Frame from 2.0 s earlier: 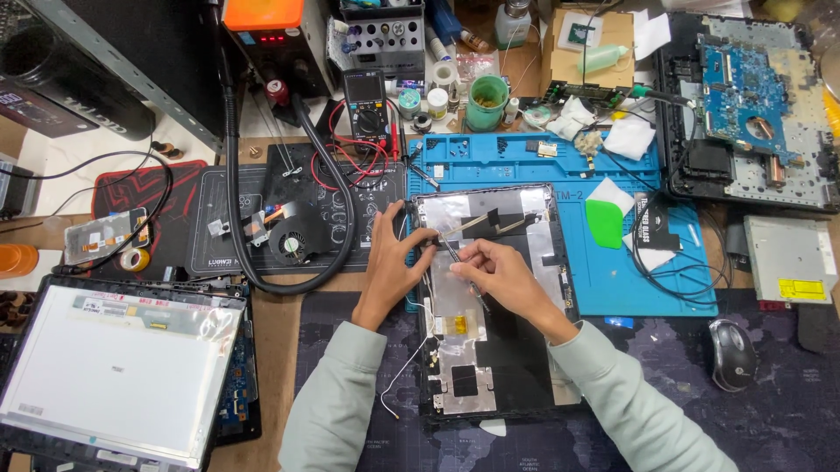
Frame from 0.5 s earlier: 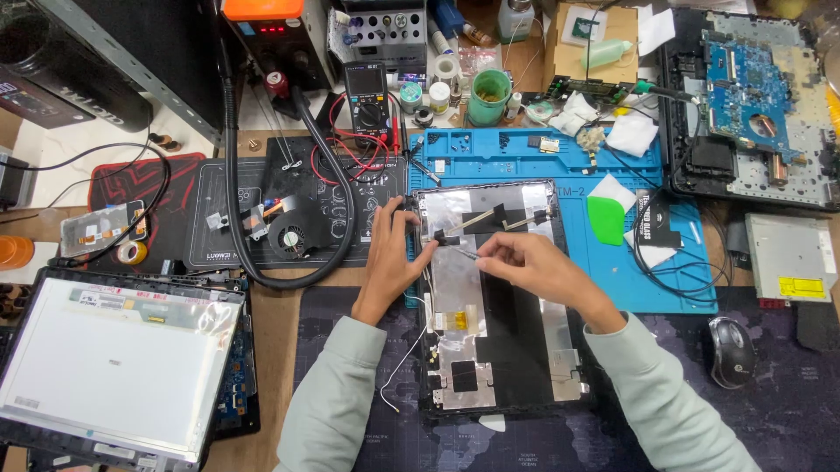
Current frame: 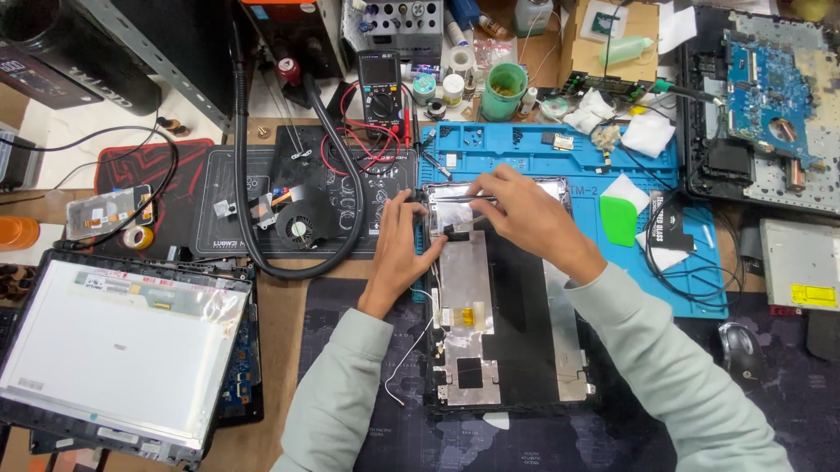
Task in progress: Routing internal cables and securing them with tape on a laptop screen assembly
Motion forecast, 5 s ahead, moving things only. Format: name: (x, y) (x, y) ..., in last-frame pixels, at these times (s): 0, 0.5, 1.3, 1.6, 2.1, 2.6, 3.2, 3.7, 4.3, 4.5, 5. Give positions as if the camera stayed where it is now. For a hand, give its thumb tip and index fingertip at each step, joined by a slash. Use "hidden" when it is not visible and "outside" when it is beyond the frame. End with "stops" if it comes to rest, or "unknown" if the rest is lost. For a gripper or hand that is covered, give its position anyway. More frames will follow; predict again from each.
black laptop lid with silver foil: (505, 294) (506, 294) (503, 297) (505, 295) (496, 277) stops
black tweezers: (466, 199) (531, 232) (600, 271) (604, 272) (604, 315) (552, 367) (533, 338) (580, 257) (553, 197) (526, 187) (511, 195)
laptop display cable with tape: (450, 235) (450, 235) (450, 235) (450, 235) (450, 235) (450, 235) (450, 235) (450, 235) (450, 235) (498, 211) (494, 212)
left hand: (448, 240)/(425, 216) (436, 223)/(420, 193) (455, 257)/(436, 214) (443, 247)/(430, 217) (468, 177)/(471, 157) (565, 156)/(561, 179) (529, 171)/(534, 171) (481, 200)/(490, 189) (461, 231)/(471, 227) (445, 228)/(462, 196) (439, 223)/(456, 190)
right hand: (476, 202)/(473, 196) (524, 246)/(537, 242) (592, 274)/(589, 266) (593, 278)/(587, 268) (586, 314)/(567, 325) (533, 373)/(515, 359) (538, 345)/(514, 350) (584, 264)/(573, 256) (532, 209)/(522, 196) (508, 198)/(510, 182) (499, 204)/(500, 191)

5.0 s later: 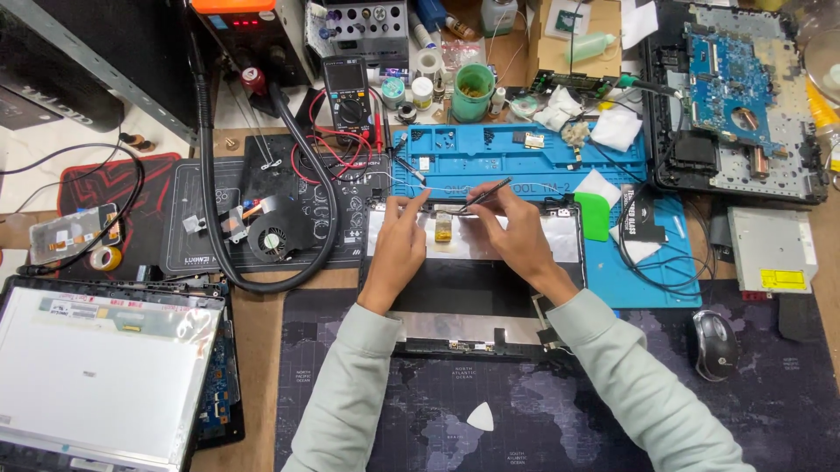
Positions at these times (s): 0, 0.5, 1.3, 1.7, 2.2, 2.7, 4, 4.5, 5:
black tweezers: (483, 197) (516, 182) (557, 189) (550, 195) (546, 193) (541, 195) (541, 194) (537, 200) (542, 194)
laptop display cable with tape: (469, 215) (478, 212) (507, 212) stops
left hand: (414, 228)/(430, 194) (441, 218)/(433, 196) (476, 229)/(475, 218) (484, 226)/(481, 215) (486, 225)/(486, 214) stops
right hand: (472, 207)/(472, 194) (496, 192)/(497, 181) (534, 199)/(535, 187) (527, 204)/(530, 192) (531, 203)/(530, 191) (533, 200)/(533, 189) (523, 207)/(527, 191) stops

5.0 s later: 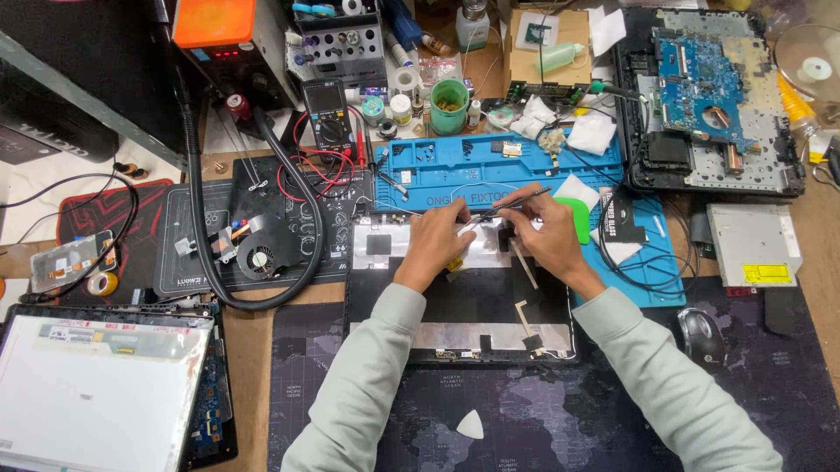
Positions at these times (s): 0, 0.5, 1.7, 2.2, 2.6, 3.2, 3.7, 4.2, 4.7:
black tweezers: (516, 201) (531, 193) (613, 211) (600, 208) (600, 209) (573, 194) (567, 197) stops
laptop display cable with tape: (486, 216) (491, 213) (503, 230) (505, 229) (505, 230) (484, 228) stops
left hand: (473, 236)/(466, 223) (471, 237)/(467, 224) (486, 234)/(480, 219) (491, 234)/(487, 205) (492, 233)/(485, 207) (470, 236)/(458, 214) (477, 235)/(474, 210) stops
right hand: (498, 210)/(500, 202) (507, 200)/(512, 193) (590, 208)/(603, 202) (580, 208)/(591, 201) (576, 210)/(587, 202) (551, 197)/(561, 190) stops

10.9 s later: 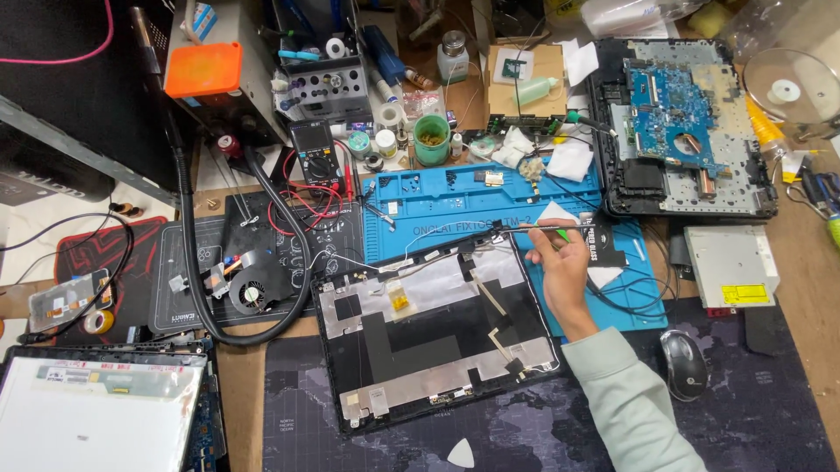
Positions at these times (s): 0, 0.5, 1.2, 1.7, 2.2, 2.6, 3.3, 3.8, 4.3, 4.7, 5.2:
black tweezers: (549, 228) (548, 230) (551, 221) (560, 218) (567, 217) (570, 219) (587, 217) (507, 264) (499, 275) (495, 266) (491, 260)
laptop display cable with tape: (465, 257) (465, 257) (465, 257) (465, 257) (472, 256) (475, 255) (463, 257) (452, 259) (435, 259) (414, 252) (395, 248)
right hand: (532, 231)/(540, 222) (533, 231)/(541, 224) (535, 225)/(544, 218) (541, 222)/(548, 214) (552, 222)/(557, 215) (548, 221)/(556, 213) (576, 219)/(566, 215) (490, 277)/(479, 269) (474, 297)/(471, 288) (469, 285)/(467, 279) (462, 271)/(458, 259)

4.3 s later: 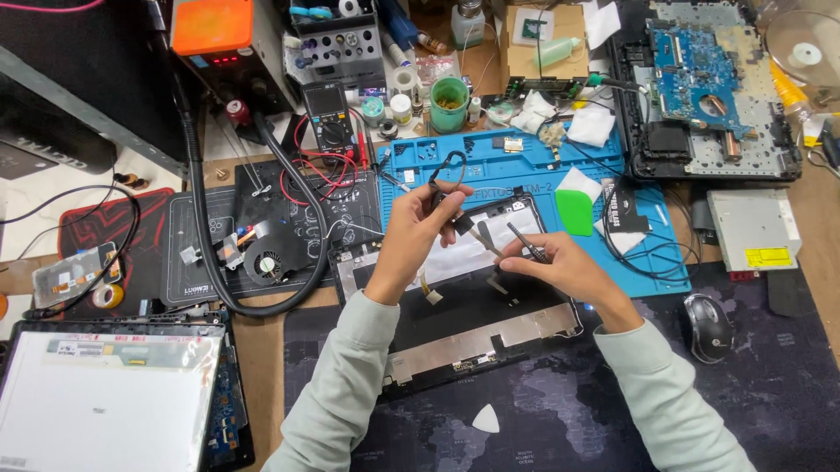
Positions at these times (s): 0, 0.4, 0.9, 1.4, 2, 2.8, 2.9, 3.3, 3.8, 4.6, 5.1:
black tweezers: (525, 241) (521, 232) (519, 224) (468, 253) (466, 248) (394, 271) (357, 276) (229, 328) (180, 357) (244, 301) (343, 256)
laptop display cable with tape: (459, 226) (438, 218) (419, 214) (428, 240) (427, 232) (327, 265) (289, 274) (146, 358) (92, 392) (94, 399) (94, 399)
left hand: (461, 194)/(469, 186) (427, 198)/(433, 182) (402, 217)/(404, 182) (422, 211)/(417, 177) (408, 199)/(394, 170) (297, 232)/(276, 209) (258, 250)/(235, 229) (100, 342)/(72, 332) (81, 380)/(27, 417) (125, 340)/(54, 333) (225, 287)/(196, 259)
right hand: (500, 264)/(495, 255) (495, 251)/(492, 247) (488, 236)/(484, 225) (442, 280)/(440, 262) (454, 276)/(447, 259) (375, 300)/(370, 277) (343, 311)/(338, 289) (212, 364)/(207, 341) (166, 377)/(154, 368) (252, 312)/(240, 312) (343, 268)/(336, 260)

